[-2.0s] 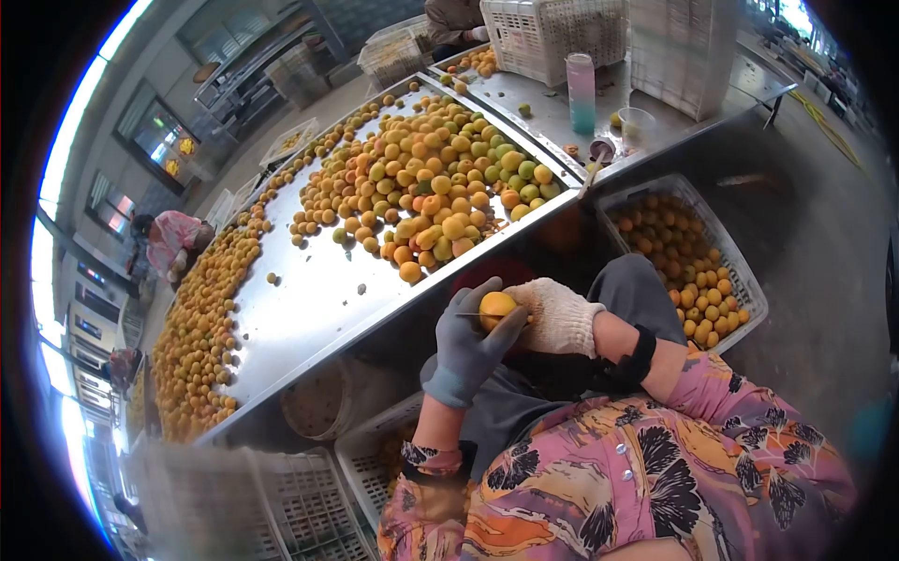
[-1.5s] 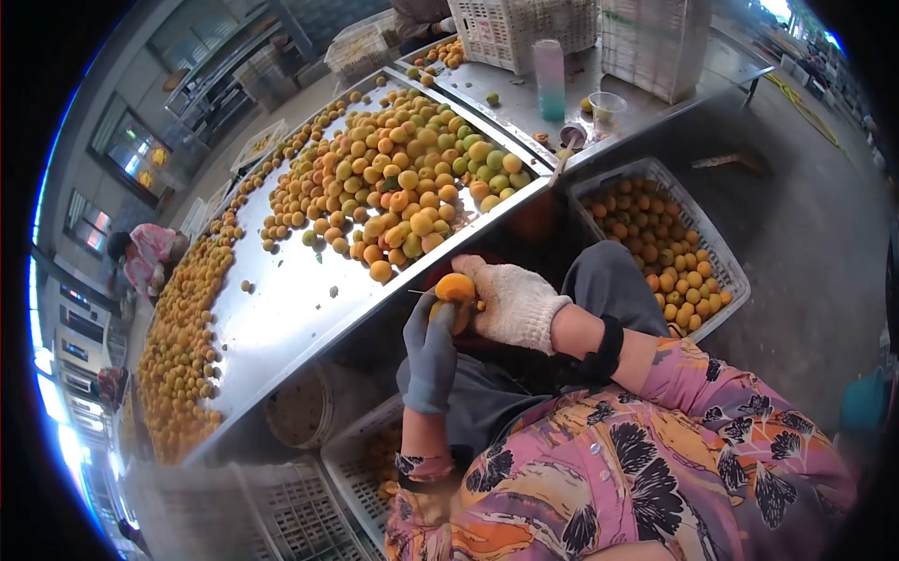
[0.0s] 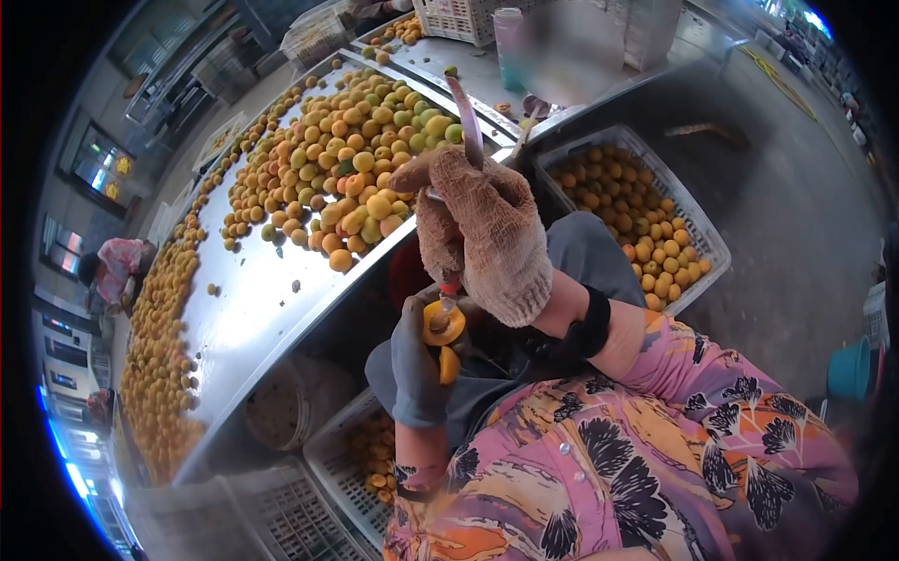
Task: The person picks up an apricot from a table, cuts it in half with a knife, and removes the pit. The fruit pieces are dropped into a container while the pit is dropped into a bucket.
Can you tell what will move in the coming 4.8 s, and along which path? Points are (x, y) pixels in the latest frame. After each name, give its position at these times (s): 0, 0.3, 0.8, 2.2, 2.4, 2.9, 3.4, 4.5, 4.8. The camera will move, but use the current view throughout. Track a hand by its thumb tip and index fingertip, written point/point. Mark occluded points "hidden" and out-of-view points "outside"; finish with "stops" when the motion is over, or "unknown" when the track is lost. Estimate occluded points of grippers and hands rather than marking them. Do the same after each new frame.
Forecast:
red-handled pitting knife: (462, 199) (459, 201) (446, 254) (483, 217) (478, 221) (482, 219) (407, 313) (418, 324) (416, 335)
orange apricot: (444, 334) (455, 338) (462, 369) (470, 355) (470, 359) (415, 334) (397, 343) hidden hidden
left hand: (404, 298)/(443, 287) (435, 305)/(448, 292) (450, 318)/(440, 297) (432, 311)/(473, 312) (447, 317)/(476, 315) (372, 299)/(422, 290) (357, 310)/(393, 304) (262, 290)/(266, 292) (280, 248)/(275, 253)
right hand: (452, 147)/(400, 175) (417, 205)/(399, 232) (398, 289)/(401, 298) (488, 145)/(471, 182) (479, 157)/(469, 188) (468, 154)/(455, 183) (386, 336)/(388, 331) (426, 325)/(428, 319) (430, 338)/(426, 330)

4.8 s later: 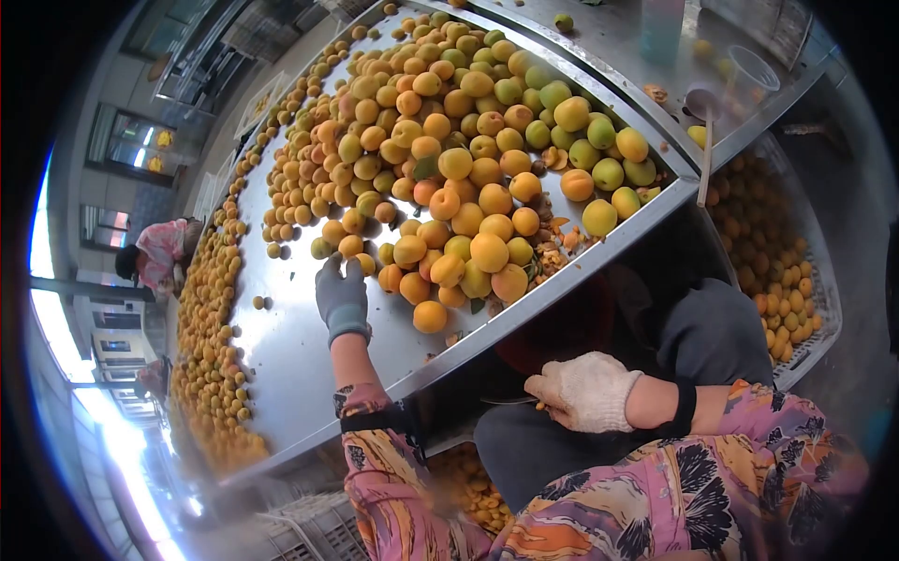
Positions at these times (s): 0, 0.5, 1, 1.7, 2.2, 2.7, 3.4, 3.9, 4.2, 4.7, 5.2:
red-handled pitting knife: (538, 401) (519, 395) (522, 386) (522, 373) (525, 383) (596, 264) (631, 295) (626, 269) (625, 249) (640, 251) (633, 300)
large yellow-green apricot: (364, 264) (364, 264) hidden hidden (295, 240) (549, 235) (651, 258) (632, 235) (628, 218) (646, 212) (638, 332)
small greenish apricot: (322, 248) (322, 248) (322, 248) (312, 234) (261, 274) (447, 253) (488, 277) (523, 288) (438, 156) hidden hidden
small yellow-orange apricot: (351, 247) (351, 247) (351, 247) (322, 250) (284, 302) (464, 312) (484, 324) (513, 326) (423, 179) hidden hidden
left hand: (354, 256)/(347, 257) (346, 256)/(345, 241) (396, 249)/(391, 251) (317, 234)/(312, 229) (268, 277)/(270, 256) (514, 281)/(484, 238) (469, 294)/(494, 258) (503, 282)/(525, 265) (459, 155)/(433, 140) (551, 168)/(557, 164) (592, 324)/(591, 297)
right hand: (555, 409)/(549, 394) (537, 401)/(531, 387) (539, 391)/(538, 377) (543, 377)/(540, 369) (543, 386)/(537, 375) (574, 261)/(543, 254) (619, 231)/(602, 251) (615, 217)/(604, 251) (612, 206)/(598, 229) (625, 199)/(615, 229) (611, 278)/(597, 287)

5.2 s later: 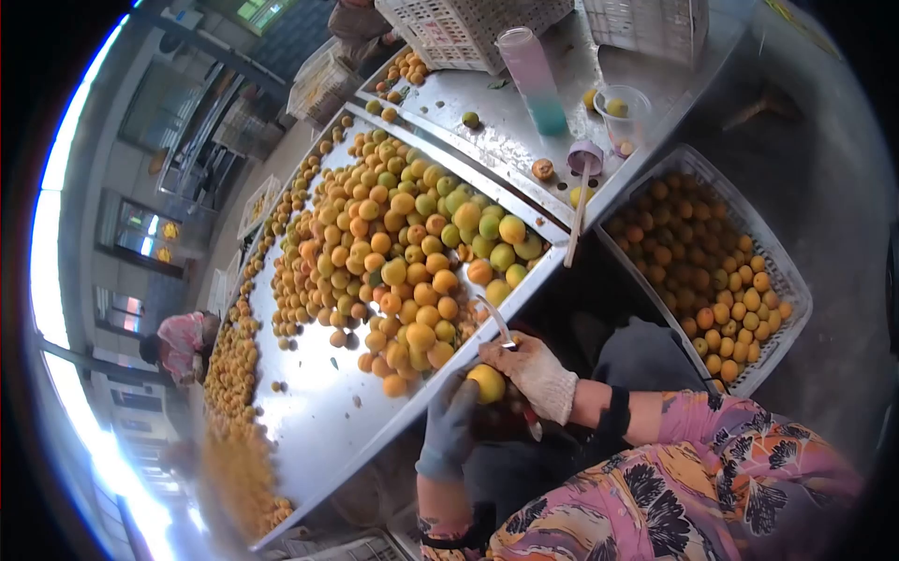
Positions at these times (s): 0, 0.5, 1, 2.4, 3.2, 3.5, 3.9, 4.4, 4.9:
red-handled pitting knife: (513, 358) (463, 464) (463, 491) (484, 494) (466, 488) (469, 506) (471, 520) (475, 514) (490, 509)
large yellow-green apricot: (485, 383) (447, 453) (446, 492) (441, 476) (428, 497) (433, 494) (426, 513) (442, 494) (442, 503)
left hand: (469, 380)/(480, 361) (420, 454)/(441, 434) (424, 487)/(439, 465) (400, 481)/(434, 449) (411, 510)/(412, 462) (411, 506)/(426, 461) (396, 524)/(425, 476) (398, 499)/(439, 460) (404, 512)/(446, 470)
right hand: (484, 346)/(486, 353) (461, 477)/(437, 446) (468, 503)/(442, 457) (476, 514)/(479, 455) (463, 507)/(457, 458) (464, 522)/(458, 471) (470, 533)/(466, 487) (476, 524)/(479, 492) (490, 520)/(492, 482)

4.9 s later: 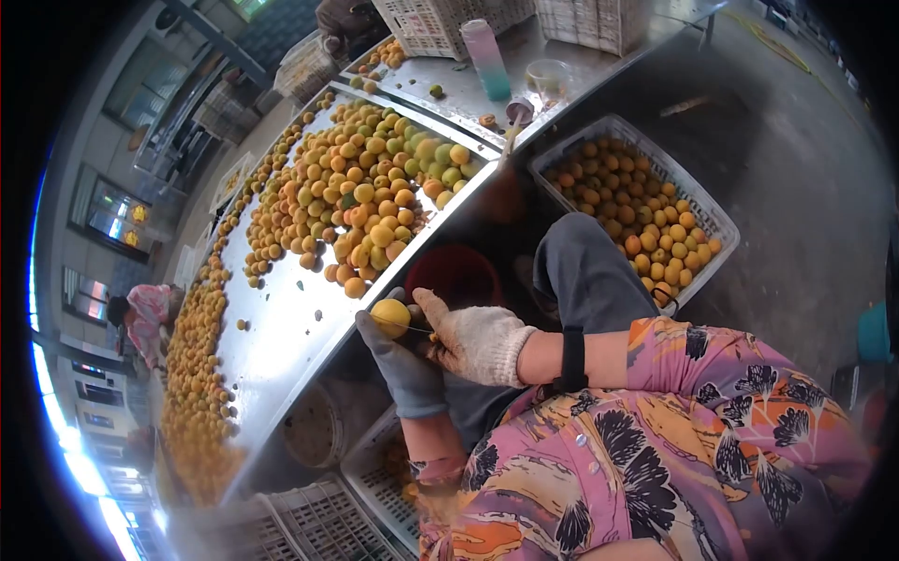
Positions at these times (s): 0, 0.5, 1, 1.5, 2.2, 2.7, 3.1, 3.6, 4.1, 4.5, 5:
red-handled pitting knife: (433, 335) (435, 323) (444, 320) (457, 331) (446, 339) (442, 334) (454, 332) (456, 325) (457, 329) (466, 330) (472, 338)
large yellow-green apricot: (389, 318) (413, 312) (423, 309) (434, 325) (404, 339) (402, 335) (430, 326) (433, 321) (424, 327) (439, 328) (437, 334)
left hand: (354, 319)/(395, 289) (392, 299)/(422, 290) (426, 299)/(416, 278) (449, 317)/(436, 297) (386, 331)/(401, 315) (374, 327)/(413, 301) (417, 315)/(434, 307) (443, 317)/(430, 294) (451, 335)/(418, 300) (462, 333)/(425, 301) (466, 337)/(425, 305)
right hand: (433, 344)/(435, 308) (437, 332)/(440, 295) (445, 321)/(443, 287) (453, 335)/(458, 334) (461, 341)/(447, 325) (454, 341)/(448, 318) (467, 330)/(462, 316) (449, 329)/(453, 323) (456, 336)/(453, 323) (470, 335)/(466, 326) (458, 341)/(459, 333)

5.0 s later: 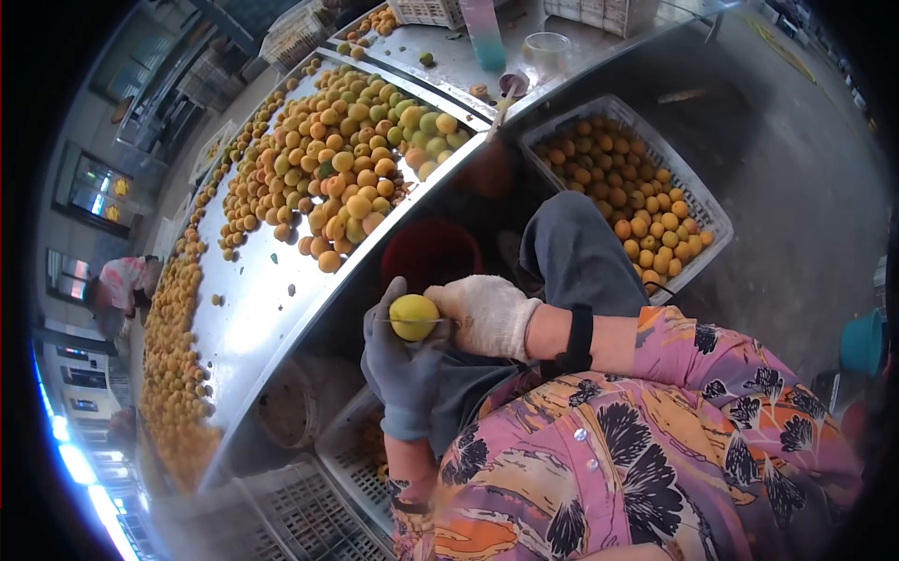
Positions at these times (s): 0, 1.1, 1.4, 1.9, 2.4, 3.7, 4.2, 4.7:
red-handled pitting knife: (451, 321) (436, 315) (444, 313) (451, 326) (461, 354) (444, 329) (454, 340) (453, 327)
large yellow-green apricot: (413, 317) (407, 309) (417, 303) (428, 315) (437, 347) (419, 322) (430, 331) (432, 314)
left hand: (445, 322)/(400, 285) (373, 308)/(405, 280) (429, 295)/(426, 288) (448, 314)/(439, 295) (454, 350)/(439, 311) (430, 318)/(416, 290) (453, 330)/(418, 304) (454, 310)/(437, 298)
right hand: (436, 325)/(438, 315) (442, 327)/(442, 308) (449, 314)/(449, 296) (453, 326)/(449, 310) (478, 355)/(466, 343) (449, 337)/(445, 319) (457, 342)/(455, 332) (460, 320)/(459, 292)

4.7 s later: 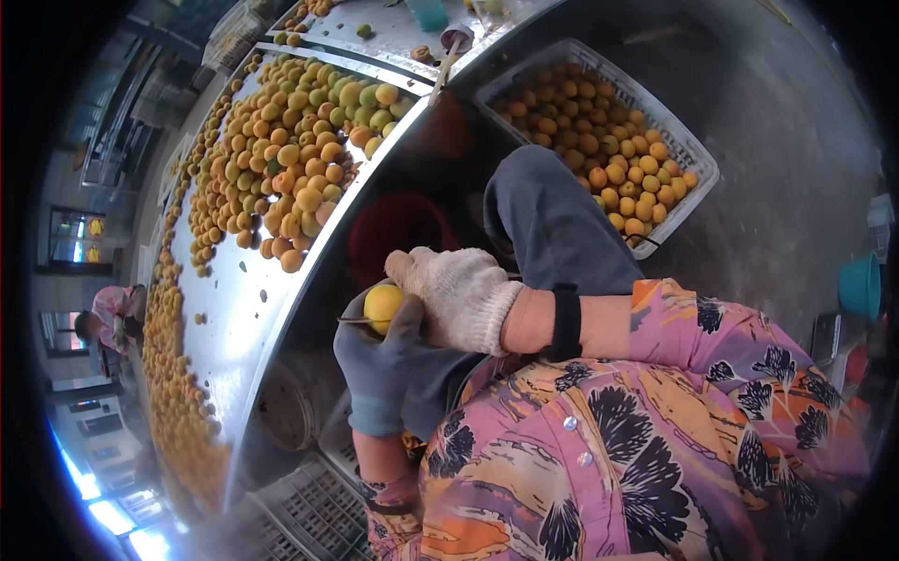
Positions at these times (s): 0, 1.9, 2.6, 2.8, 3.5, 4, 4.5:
red-handled pitting knife: (409, 320) (304, 389) (373, 353) (403, 332) (413, 318) (417, 299) (396, 331)
large yellow-green apricot: (385, 309) (327, 382) (341, 359) (358, 345) (371, 332) (369, 320) (357, 333)
left hand: (406, 301)/(389, 290) (325, 376)/(317, 349) (335, 344)/(332, 323) (313, 334)/(346, 312) (310, 327)/(360, 308) (304, 325)/(355, 301) (289, 343)/(343, 308)
right hand: (414, 312)/(411, 280) (297, 399)/(278, 393) (366, 344)/(315, 310) (416, 329)/(360, 288) (422, 305)/(379, 264) (429, 285)/(410, 250) (412, 327)/(379, 291)

